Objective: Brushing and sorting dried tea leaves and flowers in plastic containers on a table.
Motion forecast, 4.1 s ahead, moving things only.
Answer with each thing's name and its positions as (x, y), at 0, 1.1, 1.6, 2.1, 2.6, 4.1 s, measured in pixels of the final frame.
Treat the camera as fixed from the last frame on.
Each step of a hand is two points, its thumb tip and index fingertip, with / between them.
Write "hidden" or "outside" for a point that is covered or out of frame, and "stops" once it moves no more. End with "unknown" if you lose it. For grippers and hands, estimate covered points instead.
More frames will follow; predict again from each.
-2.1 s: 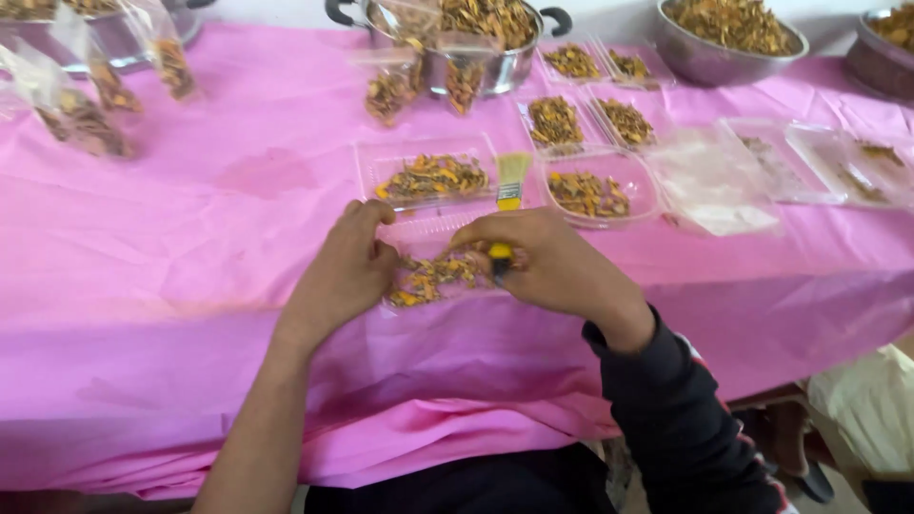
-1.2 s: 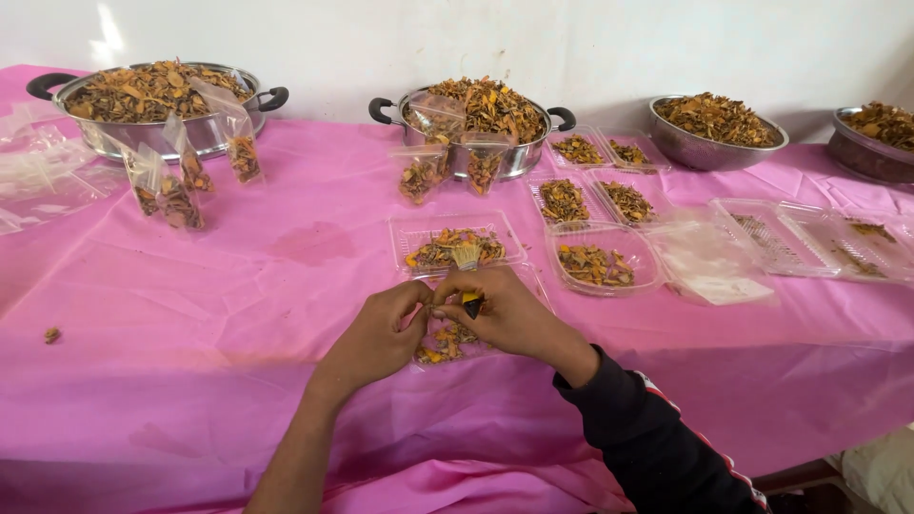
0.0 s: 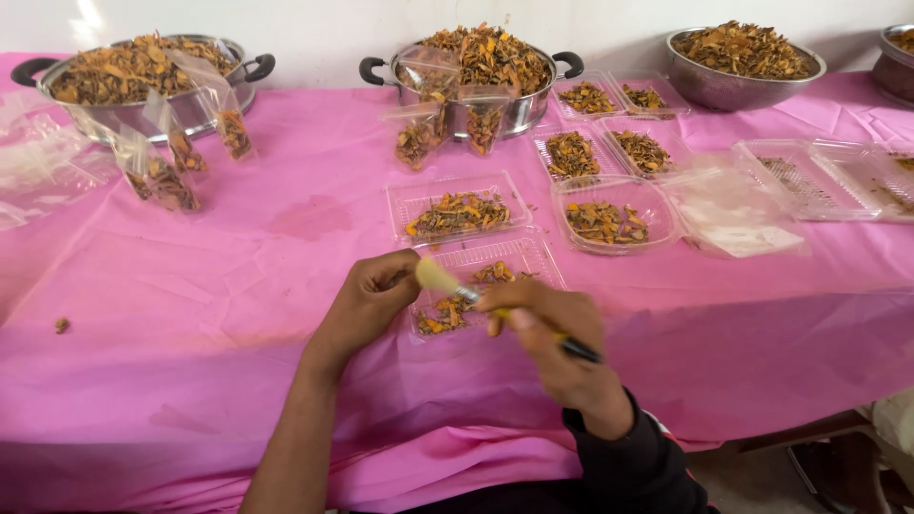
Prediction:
yellow-handled paintbrush: (500, 310) (478, 273) (472, 261) (499, 250) (512, 298) (591, 185)
left hand: (419, 280)/(425, 289) (429, 281)/(438, 291) (435, 284)/(445, 274) (428, 288)/(438, 287) (433, 288)/(442, 281) (428, 272)/(437, 260)
right hand: (517, 305)/(479, 297) (458, 297)/(441, 274) (449, 268)/(444, 256) (484, 257)/(472, 248) (505, 298)/(481, 288) (547, 200)/(553, 192)

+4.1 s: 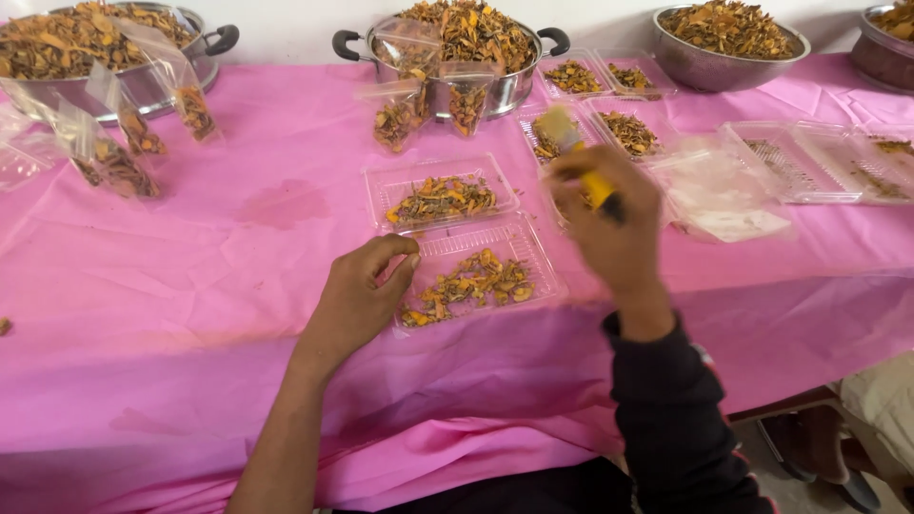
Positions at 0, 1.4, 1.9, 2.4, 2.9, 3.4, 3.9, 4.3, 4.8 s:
yellow-handled paintbrush: (586, 167) (474, 236) (507, 261) (494, 231) (460, 250) (470, 295) (481, 286) (451, 241) (635, 156)
left hand: (413, 261)/(422, 248) (411, 275)/(413, 279) (398, 259)/(401, 271) (401, 261)/(408, 271) (413, 272)/(416, 287) (392, 261)/(388, 280) (394, 267)/(399, 275) (401, 261)/(409, 265) (401, 264)/(405, 249)
right hand: (538, 184)/(545, 175) (447, 247)/(428, 244) (533, 250)/(485, 248) (462, 259)/(449, 242) (435, 266)/(423, 265) (481, 311)/(444, 284) (479, 287)/(452, 283) (416, 262)/(419, 255) (609, 156)/(601, 158)

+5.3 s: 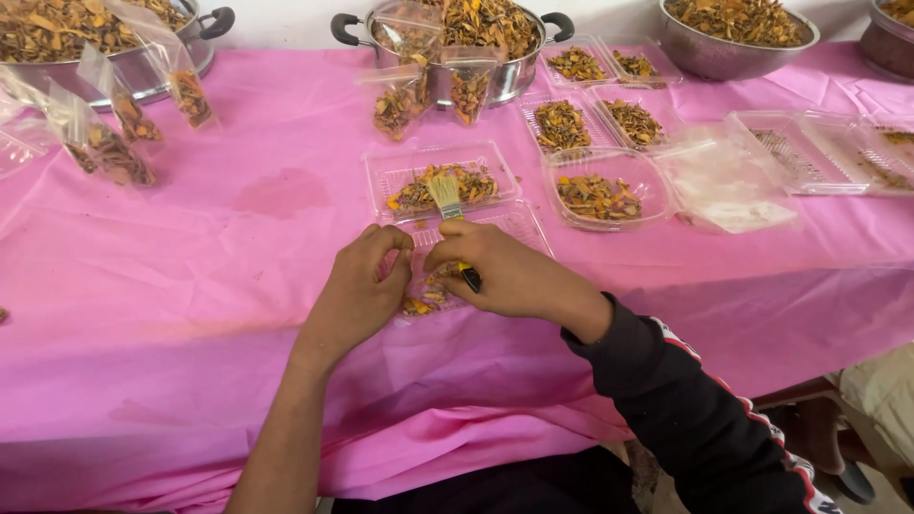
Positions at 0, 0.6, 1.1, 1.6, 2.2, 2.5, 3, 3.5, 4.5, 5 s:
yellow-handled paintbrush: (457, 233) (465, 222) (481, 301) (512, 287) (487, 307) (493, 240) (568, 164) (550, 216) (475, 230) (496, 281)
left hand: (405, 257)/(414, 255) (420, 277)/(418, 277) (408, 270)/(408, 273) (409, 268)/(412, 271) (413, 272)/(415, 276) (415, 267)/(418, 274) (407, 257)/(420, 251) (412, 260)/(419, 259) (413, 266)/(423, 270) (404, 256)/(418, 264)
right hand: (440, 282)/(431, 274) (429, 252)/(423, 251) (508, 307)/(473, 291) (539, 294)/(495, 276) (519, 310)/(482, 296) (475, 264)/(450, 243) (539, 179)/(531, 170) (536, 248)/(520, 237) (462, 246)/(436, 235) (526, 277)/(490, 275)

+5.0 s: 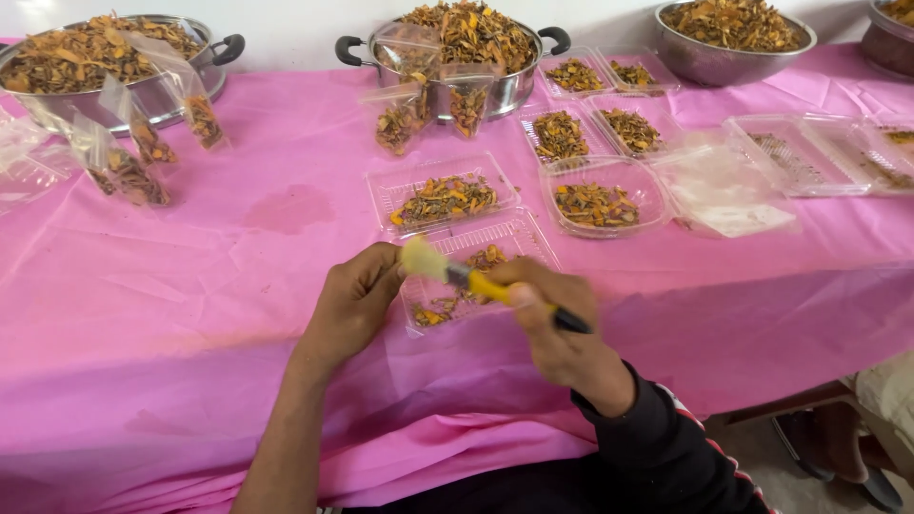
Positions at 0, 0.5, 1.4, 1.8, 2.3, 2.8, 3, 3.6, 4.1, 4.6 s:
yellow-handled paintbrush: (488, 286) (488, 259) (460, 237) (514, 273) (538, 197) (575, 207) (531, 226) (519, 227) (461, 236) (479, 276)
small orange dried petal: hidden hidden hidden hidden hidden hidden hidden (487, 251) (427, 269) (412, 260)
left hand: (402, 264)/(416, 272) (406, 267)/(417, 280) (410, 272)/(413, 288) (409, 269)/(416, 284) (411, 267)/(424, 256) (408, 272)/(420, 268) (411, 271)/(420, 272) (412, 272)/(423, 273) (417, 280)/(431, 270) (402, 264)/(404, 277)
right hand: (516, 281)/(483, 280) (499, 259)/(477, 262) (453, 254)/(438, 234) (499, 274)/(479, 263) (507, 209)/(506, 207) (556, 225)/(531, 216) (506, 276)/(507, 268) (490, 264)/(493, 263) (435, 273)/(434, 275) (528, 279)/(478, 250)

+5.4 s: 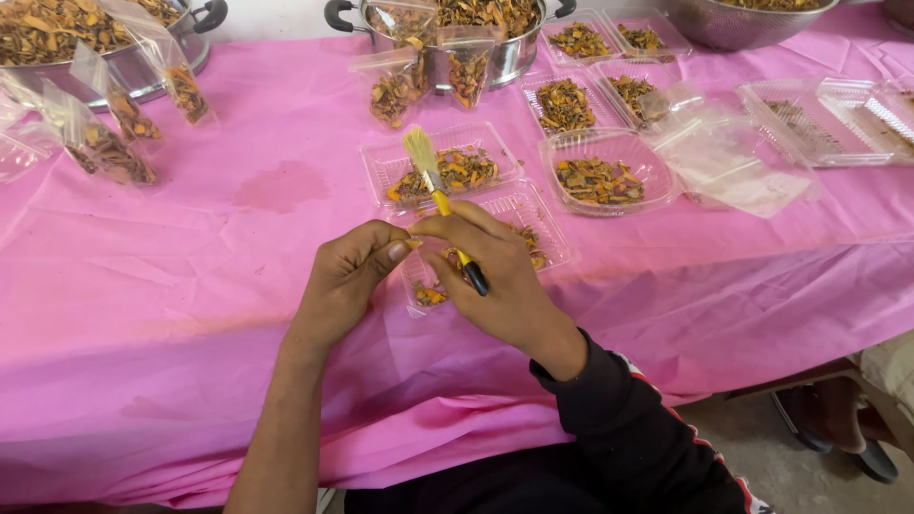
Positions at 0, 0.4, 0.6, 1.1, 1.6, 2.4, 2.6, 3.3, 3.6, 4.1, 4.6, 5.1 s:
yellow-handled paintbrush: (446, 211) (434, 222) (448, 223) (461, 276) (451, 219) (519, 186) (501, 202) (460, 208) (495, 259) (502, 240) (452, 235) (448, 248)
left hand: (405, 238)/(418, 252) (407, 247)/(417, 263) (398, 243)/(401, 262) (392, 236)/(385, 263) (413, 244)/(418, 255) (412, 247)/(419, 249) (412, 248)/(417, 252) (405, 247)/(414, 256) (402, 247)/(415, 260) (403, 244)/(415, 261) (407, 251)/(414, 273) (411, 254)/(418, 264)
right hand: (422, 250)/(411, 230) (418, 249)/(412, 249) (428, 238)/(421, 216) (453, 274)/(436, 251) (430, 229)/(424, 231) (504, 224)/(505, 214) (491, 233)/(494, 228) (445, 219)/(421, 199) (490, 258)/(468, 241) (483, 247)/(457, 237) (432, 259)/(425, 251) (431, 252)/(420, 249)

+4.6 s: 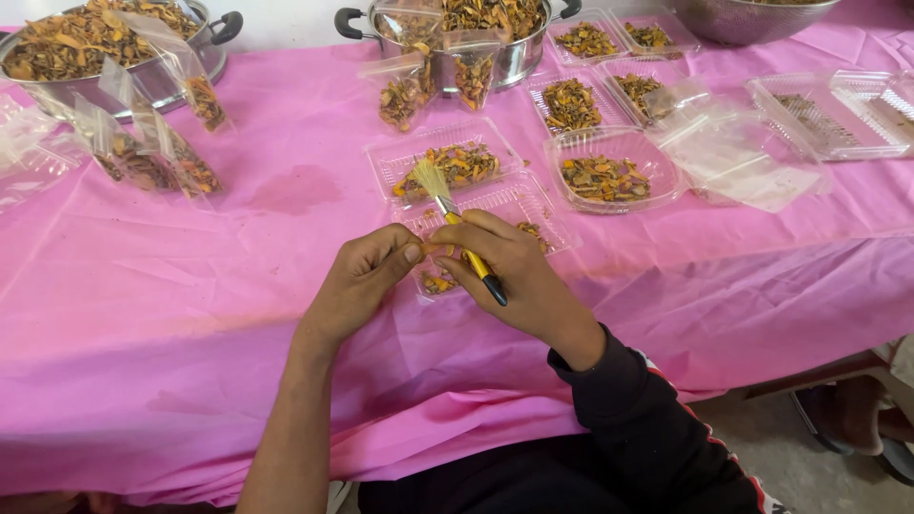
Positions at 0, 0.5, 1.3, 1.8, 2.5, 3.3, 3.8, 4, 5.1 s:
yellow-handled paintbrush: (460, 231) (456, 244) (518, 243) (548, 200) (570, 198) (512, 170) (521, 181) (543, 214) (549, 239)
left hand: (416, 248)/(423, 270) (420, 251)/(428, 261) (405, 243)/(405, 268) (422, 246)/(426, 231) (400, 253)/(407, 236) (400, 249)/(410, 232) (405, 250)/(411, 229) (449, 267)/(441, 231) (427, 276)/(417, 271)
right hand: (441, 255)/(433, 247) (440, 249)/(429, 245) (495, 243)/(473, 231) (518, 198)/(508, 191) (531, 181)/(535, 208) (479, 170)/(514, 197) (483, 169)/(487, 195) (530, 190)/(515, 208) (540, 223)/(521, 234)

